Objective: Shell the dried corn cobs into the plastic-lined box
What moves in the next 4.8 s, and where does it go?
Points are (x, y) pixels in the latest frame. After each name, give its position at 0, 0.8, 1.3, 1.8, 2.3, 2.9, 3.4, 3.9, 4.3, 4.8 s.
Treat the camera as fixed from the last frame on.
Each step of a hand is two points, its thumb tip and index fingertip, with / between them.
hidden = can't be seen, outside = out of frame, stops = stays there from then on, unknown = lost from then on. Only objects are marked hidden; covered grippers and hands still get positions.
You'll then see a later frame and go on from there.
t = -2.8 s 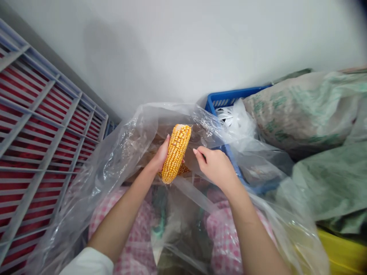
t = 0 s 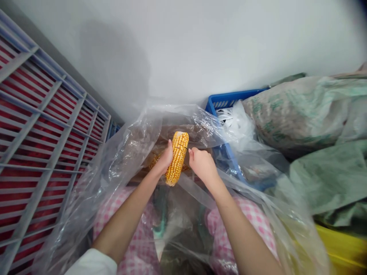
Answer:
dried yellow corn cob: (177, 158) (169, 152) (173, 161) (170, 161) (167, 164) (164, 175) (173, 156) (175, 145) (168, 152) (165, 153)
small green-handled screwdriver: (189, 150) (201, 136) hidden hidden hidden (183, 148) (200, 150) (192, 146) (195, 151) (193, 154)
left hand: (172, 140)/(183, 148) (163, 134)/(176, 143) (173, 140)/(185, 152) (173, 140)/(182, 154) (173, 145)/(180, 161) (176, 155)/(181, 172) (168, 137)/(182, 152) (156, 127)/(170, 130) (150, 126)/(154, 132) (148, 123)/(152, 130)
right hand: (191, 151)/(192, 157) (200, 135)/(198, 147) (184, 137)/(186, 143) (190, 134)/(187, 142) (196, 132)/(189, 149) (183, 141)/(187, 158) (201, 139)/(195, 145) (191, 144)/(186, 153) (193, 142)/(190, 152) (195, 139)/(195, 154)

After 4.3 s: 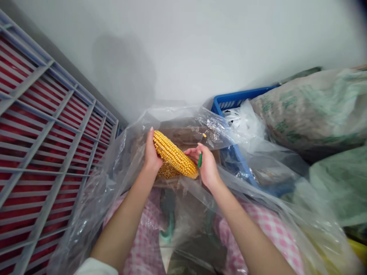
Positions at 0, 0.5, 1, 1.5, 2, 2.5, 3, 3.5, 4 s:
left hand: (155, 129)/(160, 135) (153, 126)/(158, 134) (154, 127)/(158, 134) (152, 127)/(160, 134) (191, 159)/(185, 148) (193, 160)/(185, 150) (191, 159)/(187, 150) stops
right hand: (199, 145)/(197, 155) (202, 142)/(202, 157) (196, 146)/(199, 157) (199, 148)/(204, 161) (205, 149)/(207, 163) (203, 150)/(203, 161) stops

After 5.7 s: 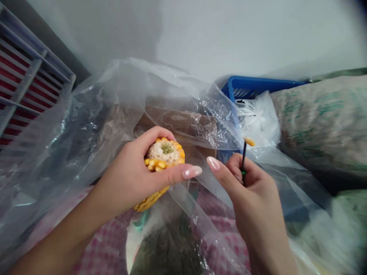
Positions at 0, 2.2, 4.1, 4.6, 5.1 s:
dried yellow corn cob: (161, 168) (183, 164) (176, 167) (185, 165) (184, 187)
right hand: (213, 161)/(241, 184) (207, 154)/(200, 165) (202, 156)/(193, 168) (212, 153)/(202, 165) (205, 159)/(193, 171)

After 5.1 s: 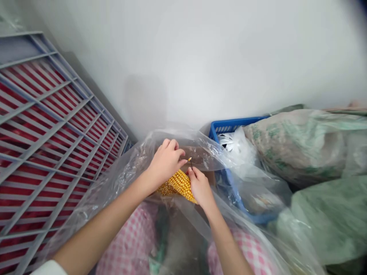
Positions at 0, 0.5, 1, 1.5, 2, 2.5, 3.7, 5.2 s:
dried yellow corn cob: (181, 184) (179, 183) (189, 169) (190, 170) (188, 173) (187, 172) (188, 162) (188, 163)
left hand: (187, 159)/(184, 155) (180, 154)/(179, 157) (162, 144)/(167, 147) (163, 145)/(169, 144) (165, 148)/(171, 146) (162, 144)/(170, 146) (184, 171)/(188, 164) (183, 175)/(182, 163)
right hand: (190, 168)/(186, 177) (190, 170)/(187, 179) (198, 162)/(197, 168) (194, 165)/(195, 165) (190, 167)/(193, 167) (191, 166)/(193, 168) (196, 163)/(195, 163) (203, 162)/(204, 171)

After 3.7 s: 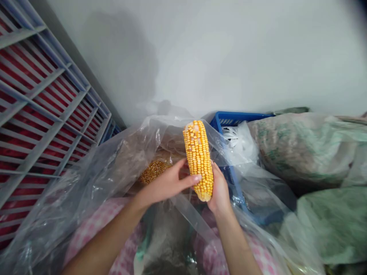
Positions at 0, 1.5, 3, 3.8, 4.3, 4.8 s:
dried yellow corn cob: (199, 160) (193, 159) (181, 165) stops
small green-handled screwdriver: hidden (224, 166) hidden (203, 164) (198, 165) hidden
left hand: (200, 175)/(201, 163) (186, 173)/(185, 157) (178, 178)/(176, 166) (177, 174)/(174, 164) (179, 176)/(178, 165) (181, 173)/(177, 166)
right hand: (208, 161)/(203, 160) (218, 161)/(215, 170) (197, 165)/(197, 168) (201, 161)/(200, 169) (199, 165)/(199, 169) (194, 167)/(194, 168)

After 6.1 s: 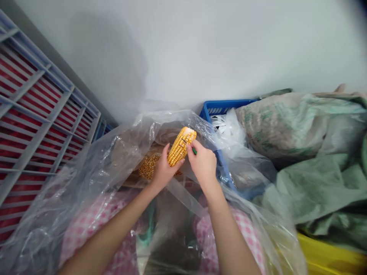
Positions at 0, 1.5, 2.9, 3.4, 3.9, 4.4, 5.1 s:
dried yellow corn cob: (181, 148) (172, 156) (172, 155) (168, 159) (161, 167) (158, 163) (165, 167)
small green-handled screwdriver: (193, 150) (196, 152) (190, 155) (186, 153) (182, 152) (179, 151) hidden
left hand: (181, 158)/(169, 144) (174, 148)/(177, 148) (182, 156)/(177, 145) (178, 157)/(171, 150) (172, 155)/(168, 157) (164, 149)/(168, 158) (174, 154)/(175, 157)
right hand: (189, 147)/(189, 150) (189, 148)/(190, 156) (191, 151)/(195, 163) unknown

